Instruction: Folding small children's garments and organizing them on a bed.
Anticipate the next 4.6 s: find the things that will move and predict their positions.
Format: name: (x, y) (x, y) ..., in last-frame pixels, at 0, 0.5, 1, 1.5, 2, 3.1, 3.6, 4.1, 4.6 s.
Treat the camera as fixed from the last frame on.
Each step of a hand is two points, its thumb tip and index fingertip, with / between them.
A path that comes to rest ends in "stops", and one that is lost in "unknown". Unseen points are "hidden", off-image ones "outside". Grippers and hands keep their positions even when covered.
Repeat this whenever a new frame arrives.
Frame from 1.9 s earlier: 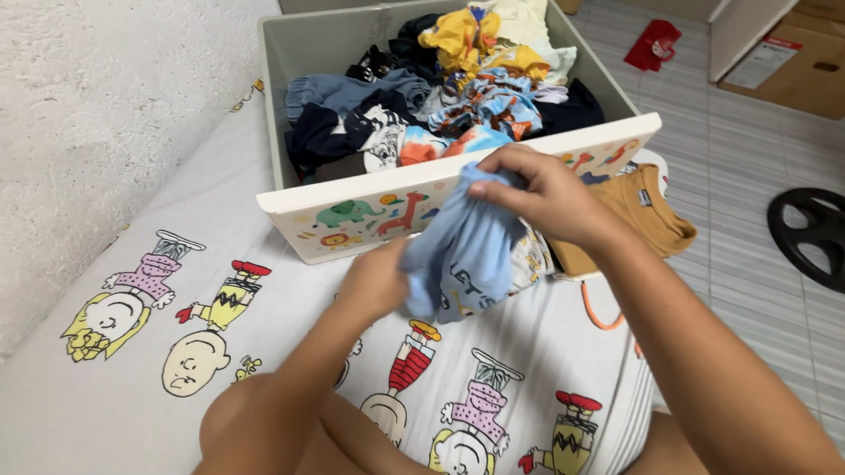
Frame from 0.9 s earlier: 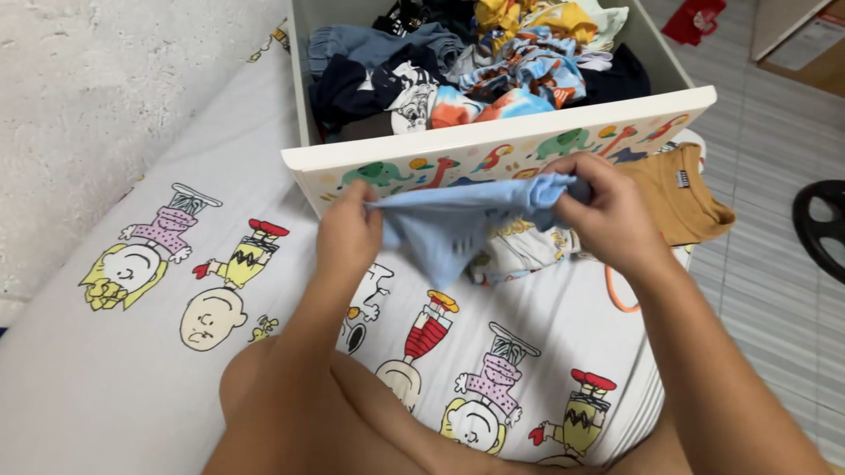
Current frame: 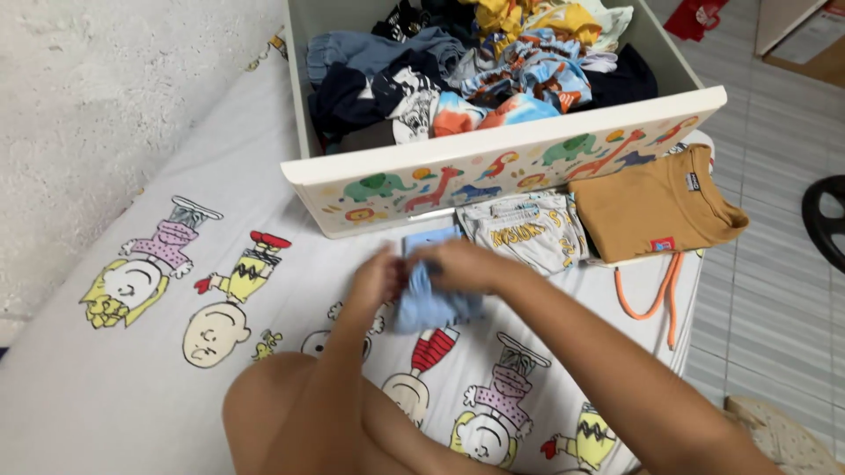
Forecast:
light blue shorts with lettering: (436, 290) (436, 260) (427, 261) stops
white shirt with navy sleeves: (385, 100) (385, 100) (385, 100) (385, 100) (385, 100) outside (652, 209) (561, 254) (561, 258)
left hand: (387, 247)/(406, 267) (427, 266)/(414, 262) (418, 273)/(397, 256) (386, 274)/(378, 240) (380, 270)/(375, 267) (459, 124)/(381, 68) (508, 110)/(501, 128) (477, 243)/(468, 251) (478, 242)/(473, 246)
right hand: (435, 283)/(412, 270) (449, 283)/(443, 264) (451, 268)/(456, 236) (426, 283)/(428, 247) (421, 256)/(421, 236) outside outside (631, 204)/(623, 216) (633, 209)/(630, 234)

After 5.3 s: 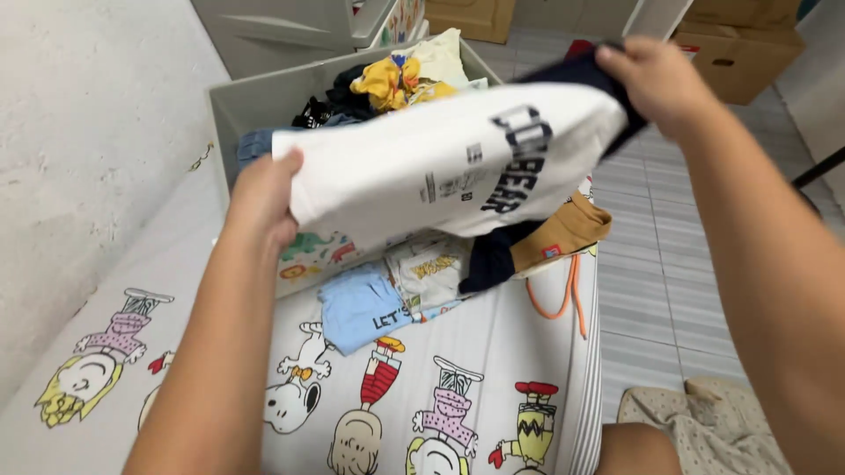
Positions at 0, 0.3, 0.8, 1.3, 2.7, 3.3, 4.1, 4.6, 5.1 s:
white shirt with navy sleeves: (462, 161) (443, 322) (440, 351) (440, 348) (454, 376) (461, 374) (457, 394) (452, 386) (457, 383)
left hand: (300, 153)/(314, 152) (335, 346)/(339, 346) (345, 380)/(332, 377) (469, 339)/(451, 332) (338, 384)/(342, 381) (477, 307)/(483, 297) (388, 383)/(373, 371) (386, 389)/(368, 357) (369, 376)/(358, 374)
right hand: (599, 56)/(596, 75) (550, 303)/(555, 308) (554, 360)/(565, 366) (545, 368)/(560, 368) (578, 361)/(571, 352) (530, 376)/(534, 351) (554, 401)/(546, 378) (512, 379)/(520, 341) (444, 401)/(451, 358)

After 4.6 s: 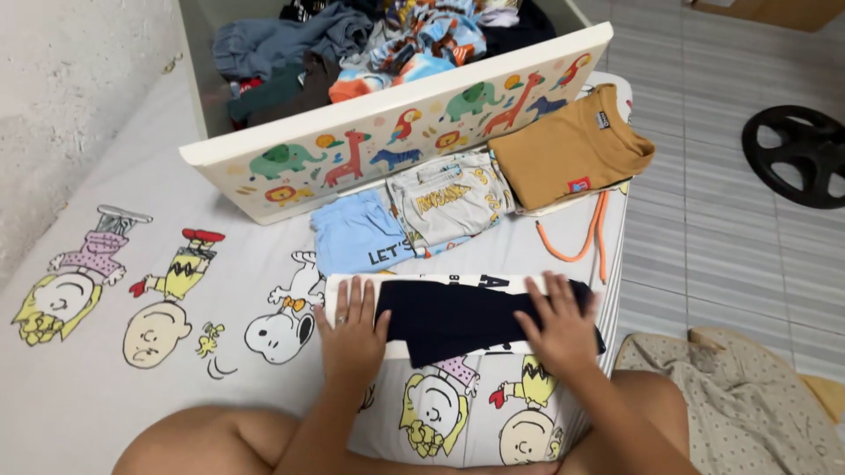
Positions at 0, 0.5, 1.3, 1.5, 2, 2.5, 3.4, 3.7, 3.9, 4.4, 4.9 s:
white shirt with navy sleeves: (456, 317) (459, 313) (520, 302) (520, 306) (529, 302) (599, 174) (560, 165) (559, 167) (563, 165) (556, 152) (568, 139)
dark brown shorts: (306, 90) (306, 90) (306, 90) (306, 90) (306, 90) (306, 90) (306, 90) (323, 94) (322, 93) (283, 12) (444, 165)
left hand: (386, 316)/(369, 283) (369, 302)/(357, 299) (547, 330)/(535, 278) (537, 347)/(526, 287) (497, 316)/(478, 307) (476, 253)/(474, 252) (391, 81)/(380, 70) (326, 108)/(294, 94) (329, 132)/(298, 119) outside (421, 200)/(419, 168)
right hand: (519, 313)/(530, 276) (446, 330)/(457, 289) (594, 305)/(603, 279) (522, 293)/(523, 265) (502, 297)/(515, 272) (667, 146)/(666, 128) (523, 148)/(569, 124) (525, 147)/(571, 123) (527, 147)/(571, 124) (543, 116)/(545, 116) (493, 175)/(485, 128)

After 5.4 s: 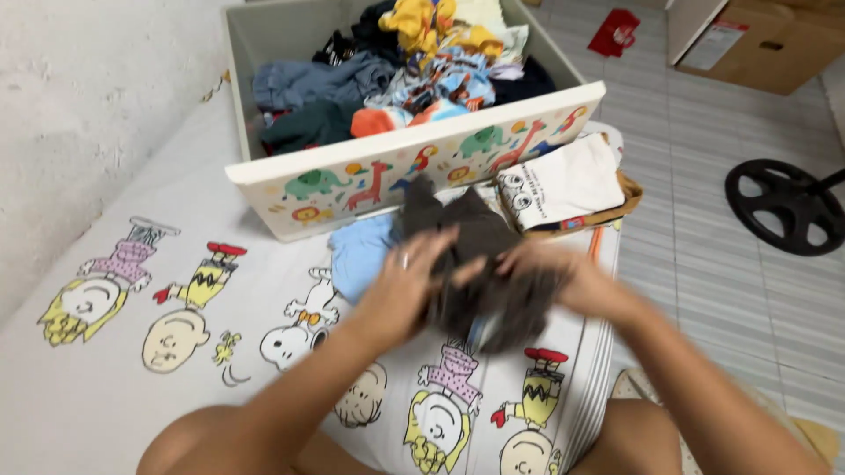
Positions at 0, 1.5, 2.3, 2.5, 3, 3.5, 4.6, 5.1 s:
dark brown shorts: (478, 270) (224, 250) (270, 273) (274, 278) (265, 266) (266, 254) (270, 287) (270, 287)
blue bear-print pants: (446, 84) (446, 84) (446, 84) (446, 84) (443, 75) (445, 88) (458, 145) (515, 153)
left hand: (439, 299)/(484, 261) (222, 265)/(221, 253) (274, 295)/(252, 295) (283, 291)/(231, 275) (338, 265)/(298, 238) (341, 263)/(300, 235) (377, 83)/(414, 110) (343, 28)/(379, 3)
right hand: (536, 299)/(514, 278) (275, 236)/(293, 228) (354, 284)/(345, 263) (355, 270)/(348, 254) (454, 69)/(455, 50) (453, 93)/(456, 73) (516, 96)/(502, 93) (676, 9)/outside

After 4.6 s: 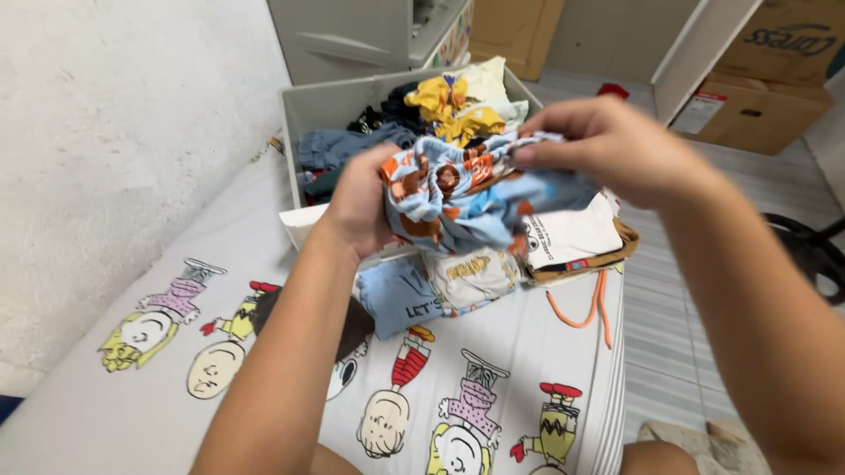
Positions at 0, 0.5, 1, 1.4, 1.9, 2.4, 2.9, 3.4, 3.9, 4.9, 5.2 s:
blue bear-print pants: (475, 191) (524, 194) (455, 245) (428, 273) (478, 272) (521, 245) (497, 221) (526, 318) (510, 339) (493, 346) (489, 344)
left hand: (414, 146)/(441, 165) (396, 112)/(421, 95) (417, 136)/(431, 133) (431, 162)/(428, 167) (424, 315)/(429, 329) (444, 278)/(446, 263) (339, 184)/(346, 192) (517, 240)/(506, 240) (401, 350)/(383, 343) (378, 349)/(374, 348) (367, 336)/(361, 328)
right hand: (519, 154)/(509, 152) (627, 95)/(607, 75) (542, 177)/(527, 158) (489, 254)/(474, 247) (540, 197)/(530, 185) (589, 161)/(571, 121) (643, 104)/(618, 72) (666, 285)/(651, 261) (641, 319)/(634, 302) (534, 300)/(524, 279) (544, 309)/(540, 290)

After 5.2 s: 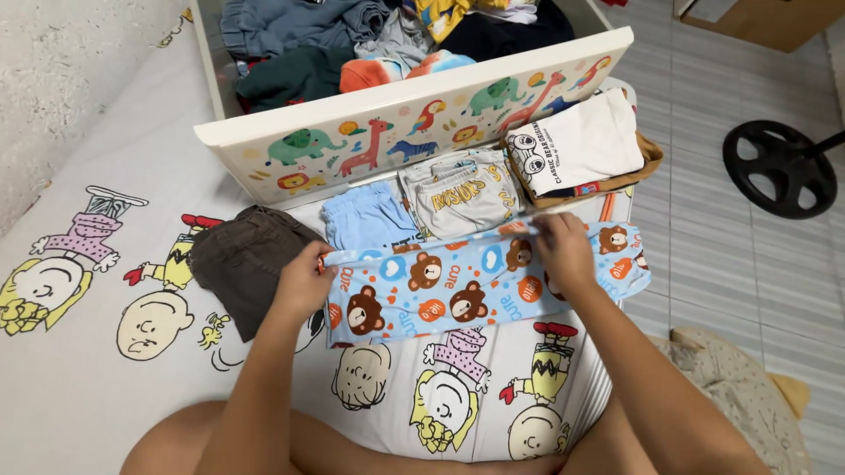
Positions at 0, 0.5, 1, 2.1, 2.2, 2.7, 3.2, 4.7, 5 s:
blue bear-print pants: (478, 277) (481, 273) (497, 272) (523, 260) (519, 262) (508, 285) (454, 172) (456, 184) (456, 184)
orange and blue tie-dye garment: (403, 69) (403, 69) (403, 69) (403, 69) (403, 69) (403, 69) (403, 69) (386, 54) (377, 20)
left hand: (338, 269)/(331, 260) (316, 278)/(326, 253) (412, 226)/(404, 207) (494, 256)/(474, 253) (486, 255)/(458, 253) (511, 267)/(500, 244) (315, 205)/(326, 208) (359, 217)/(360, 221) (371, 213)/(353, 191)
right hand: (540, 236)/(537, 215) (498, 281)/(509, 248) (492, 245)/(472, 220) (555, 245)/(541, 248) (545, 254)/(536, 252) (541, 269)/(522, 266) (481, 169)/(470, 174) (418, 30)/(429, 23) (489, 67)/(493, 44)

